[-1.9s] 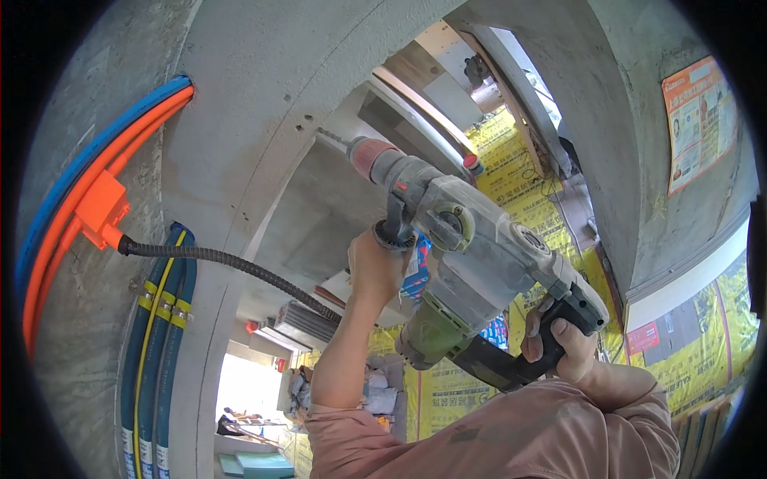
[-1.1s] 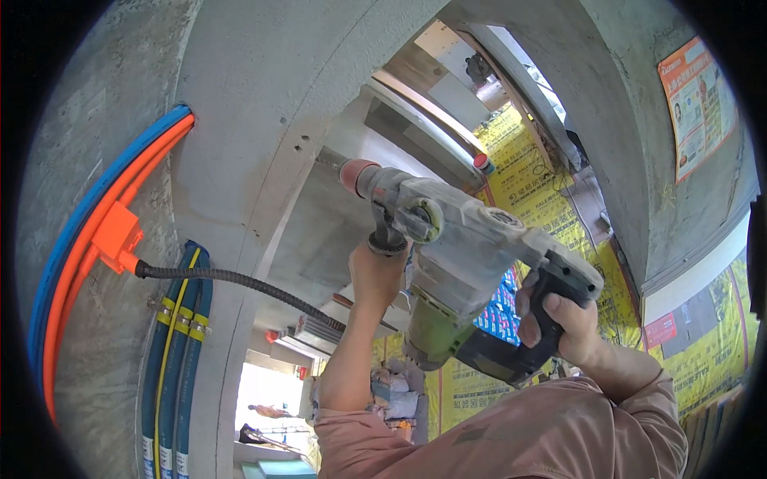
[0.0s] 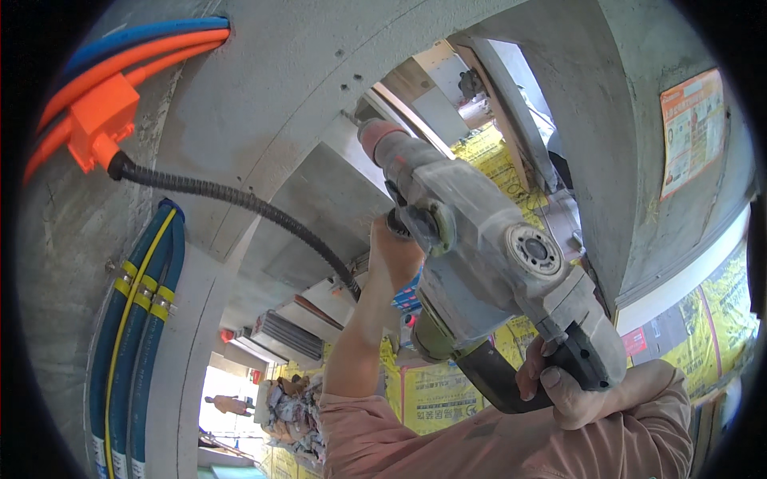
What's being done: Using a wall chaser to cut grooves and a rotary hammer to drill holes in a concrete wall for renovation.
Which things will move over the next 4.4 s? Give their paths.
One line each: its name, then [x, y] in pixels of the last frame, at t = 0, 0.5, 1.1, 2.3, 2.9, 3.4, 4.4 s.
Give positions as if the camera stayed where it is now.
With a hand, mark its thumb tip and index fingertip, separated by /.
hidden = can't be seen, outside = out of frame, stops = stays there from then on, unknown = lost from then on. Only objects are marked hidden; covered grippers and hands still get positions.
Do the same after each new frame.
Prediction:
gray and green rotary hammer: [479, 251] [450, 254] [481, 265] [552, 358] [559, 359] [553, 362] [548, 363]
left hand: [420, 221]/[421, 210] [411, 207]/[416, 198] [460, 246]/[465, 235] [551, 352]/[552, 343] [556, 358]/[549, 347] [551, 362]/[549, 350] [548, 355]/[555, 347]
right hand: [540, 376]/[538, 344] [447, 422]/[464, 354] [491, 407]/[493, 371] [587, 381]/[583, 370] [589, 371]/[590, 357] [581, 375]/[583, 363] [579, 375]/[582, 361]

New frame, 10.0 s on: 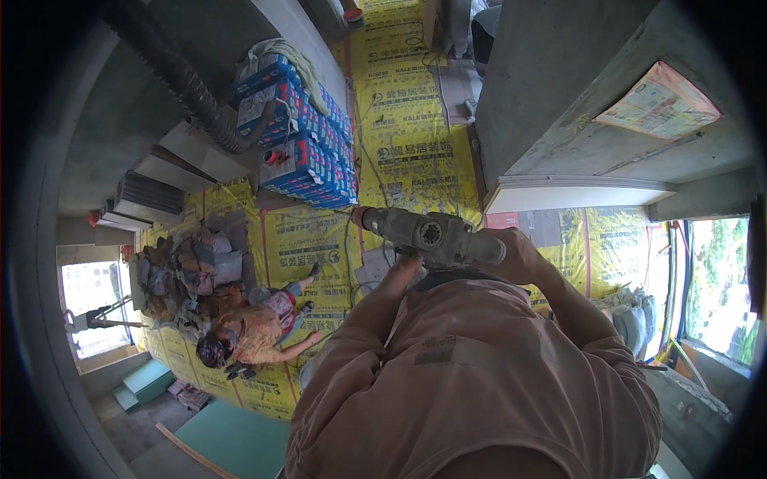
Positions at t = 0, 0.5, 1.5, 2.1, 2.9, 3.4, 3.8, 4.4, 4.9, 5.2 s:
gray and green rotary hammer: [425, 237] [428, 238] [450, 242] [447, 241] [445, 239] [444, 241] [440, 244] [433, 235] stops
left hand: [430, 226]/[443, 217] [438, 226]/[446, 216] [427, 236]/[436, 227] [424, 233]/[431, 225] [428, 235]/[435, 227] [427, 238]/[433, 230] [440, 242]/[440, 229] [411, 236]/[400, 225] [410, 249]/[402, 235] [423, 245]/[420, 230]
right hand: [477, 265]/[477, 246] [479, 267]/[479, 249] [509, 271]/[508, 246] [506, 267]/[506, 245] [504, 269]/[504, 240] [503, 268]/[502, 246] [506, 271]/[503, 241] [504, 243]/[494, 228] [499, 243]/[486, 228] [502, 248]/[490, 231]

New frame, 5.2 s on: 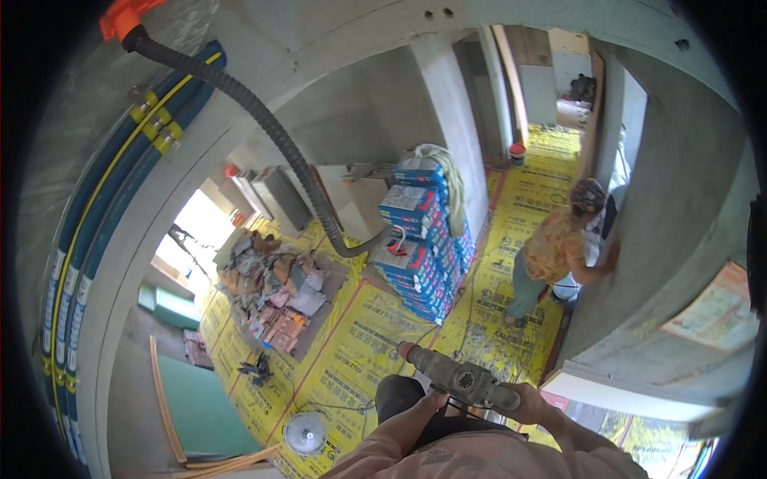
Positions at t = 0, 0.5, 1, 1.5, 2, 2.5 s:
left hand: [453, 381]/[459, 369] [460, 383]/[470, 374] [470, 376]/[480, 371] [473, 377]/[482, 373] [453, 384]/[462, 381] unknown
right hand: [495, 410]/[495, 393] [485, 419]/[487, 404] [478, 424]/[485, 409] [470, 421]/[473, 403] [473, 424]/[477, 414] [491, 420]/[496, 410]

